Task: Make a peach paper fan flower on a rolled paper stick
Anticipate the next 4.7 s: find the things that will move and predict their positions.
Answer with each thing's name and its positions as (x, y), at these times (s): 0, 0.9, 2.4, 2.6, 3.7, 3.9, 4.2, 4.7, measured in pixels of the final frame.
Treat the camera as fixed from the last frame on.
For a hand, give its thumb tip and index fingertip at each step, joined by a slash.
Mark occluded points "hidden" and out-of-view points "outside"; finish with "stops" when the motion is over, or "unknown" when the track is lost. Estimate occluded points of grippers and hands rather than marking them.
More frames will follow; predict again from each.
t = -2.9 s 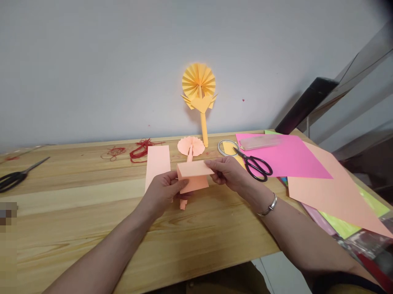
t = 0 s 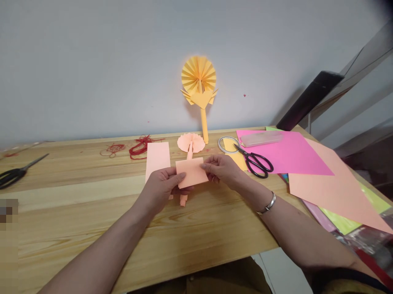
small folded peach paper: (192, 172) (192, 168) (189, 175) (187, 178) (187, 199) (187, 199) (186, 201) (185, 208)
left hand: (189, 173)/(189, 177) (188, 172)/(191, 178) (188, 173)/(192, 177) (186, 172)/(192, 176) (192, 181)/(193, 187) (192, 180)/(193, 188) (191, 179)/(190, 187) (195, 188)/(195, 193)
right hand: (199, 165)/(205, 171) (197, 172)/(205, 178) (196, 177)/(204, 182) (196, 181)/(204, 186) (199, 197)/(212, 197) (199, 196)/(212, 196) (199, 197)/(212, 197) (199, 201)/(214, 195)

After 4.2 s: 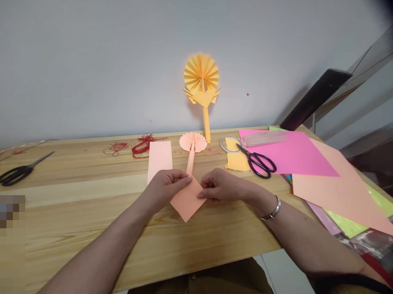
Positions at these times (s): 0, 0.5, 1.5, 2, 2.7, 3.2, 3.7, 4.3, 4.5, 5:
small folded peach paper: (188, 200) (187, 207) (190, 196) (198, 182) (197, 165) (192, 163) (196, 164) (193, 166) stops
left hand: (193, 179)/(192, 186) (197, 188)/(197, 193) (192, 180)/(190, 190) (187, 177)/(188, 183) (183, 165)/(187, 171) (192, 173)/(190, 182) (194, 167)/(197, 171) (191, 171)/(194, 168) (190, 170)/(192, 167) (188, 170)/(191, 168)
right hand: (201, 196)/(214, 197) (201, 200)/(216, 195) (205, 192)/(217, 191) (208, 181)/(219, 183) (205, 168)/(216, 172) (200, 164)/(209, 177) (199, 172)/(208, 179) (198, 169)/(208, 177) (205, 158)/(209, 164) (205, 158)/(208, 165)

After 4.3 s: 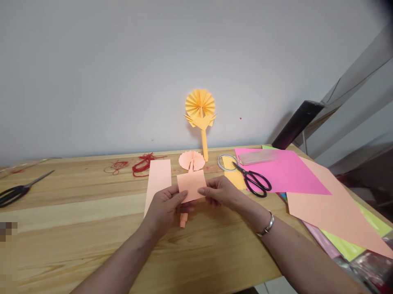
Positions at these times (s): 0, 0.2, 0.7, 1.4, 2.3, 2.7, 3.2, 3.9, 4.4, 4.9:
small folded peach paper: (192, 185) (191, 185) (192, 184) (193, 189) (191, 193) (191, 191) (188, 186) (189, 191) (194, 196) (195, 186)
left hand: (191, 191)/(193, 188) (190, 190)/(192, 187) (188, 190)/(191, 188) (180, 182)/(190, 183) (182, 183)/(182, 180) (181, 182)/(183, 182) (181, 181)/(184, 185) (185, 186)/(186, 188) (184, 190)/(186, 185) (177, 180)/(181, 176)
right hand: (198, 189)/(207, 197) (204, 178)/(208, 183) (204, 177)/(207, 184) (200, 186)/(208, 194) (205, 177)/(207, 197) (199, 199)/(206, 201) (199, 202)/(206, 204) (200, 202)/(206, 203) (203, 200)/(204, 202) (201, 190)/(209, 193)

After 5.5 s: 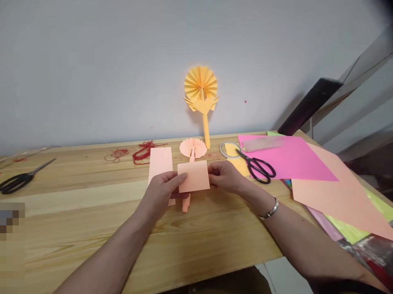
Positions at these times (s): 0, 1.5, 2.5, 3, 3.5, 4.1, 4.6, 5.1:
small folded peach paper: (193, 176) (193, 175) (194, 174) (191, 188) (191, 196) (190, 214) (191, 209) (195, 193)
left hand: (187, 173)/(189, 180) (192, 177)/(190, 182) (190, 175)/(189, 181) (190, 177)/(192, 178) (191, 178)/(192, 179) (197, 191)/(194, 197) (194, 187)/(189, 197) (188, 179)/(184, 190)
right hand: (207, 179)/(207, 180) (199, 177)/(207, 183) (199, 177)/(208, 182) (200, 187)/(208, 191) (203, 195)/(213, 195) (201, 209)/(215, 201) (205, 203)/(218, 199) (206, 192)/(215, 193)

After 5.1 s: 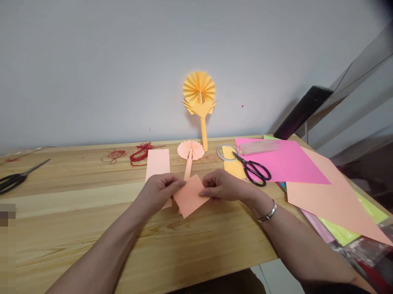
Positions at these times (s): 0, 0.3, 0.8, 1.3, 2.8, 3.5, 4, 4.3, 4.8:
small folded peach paper: (191, 195) (194, 169) (188, 169) (190, 175) (179, 168) (169, 175) (163, 173) (165, 173) (166, 173)
black scissors with large loop handles: (251, 168) (251, 168) (251, 168) (251, 168) (248, 167) (225, 194) (212, 202) (212, 203) (213, 200)
left hand: (185, 181)/(181, 192) (168, 164)/(177, 172) (187, 177)/(184, 184) (186, 179)/(182, 192) (177, 171)/(171, 186) (169, 179)/(161, 193) (164, 178)/(154, 191) (165, 177)/(155, 190) (167, 177)/(157, 190)
right hand: (202, 195)/(211, 195) (200, 173)/(209, 178) (192, 175)/(200, 183) (200, 167)/(199, 169) (249, 171)/(254, 171) (215, 204)/(219, 194) (229, 195)/(213, 214) (220, 196)/(212, 218) (220, 194)/(212, 217)

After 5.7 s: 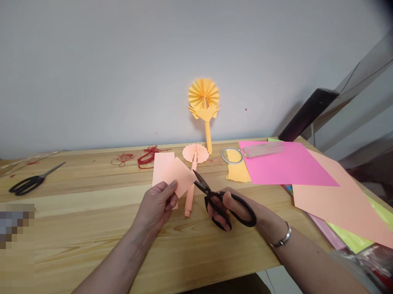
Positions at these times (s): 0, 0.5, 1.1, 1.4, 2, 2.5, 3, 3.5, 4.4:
right hand: (225, 195)/(216, 220) (230, 189)/(208, 220) (235, 185)/(210, 221) (228, 188)/(211, 217) (219, 194)/(213, 216) (221, 192)/(213, 215) (227, 192)/(212, 216) (228, 191)/(211, 216) (219, 195)/(214, 214)

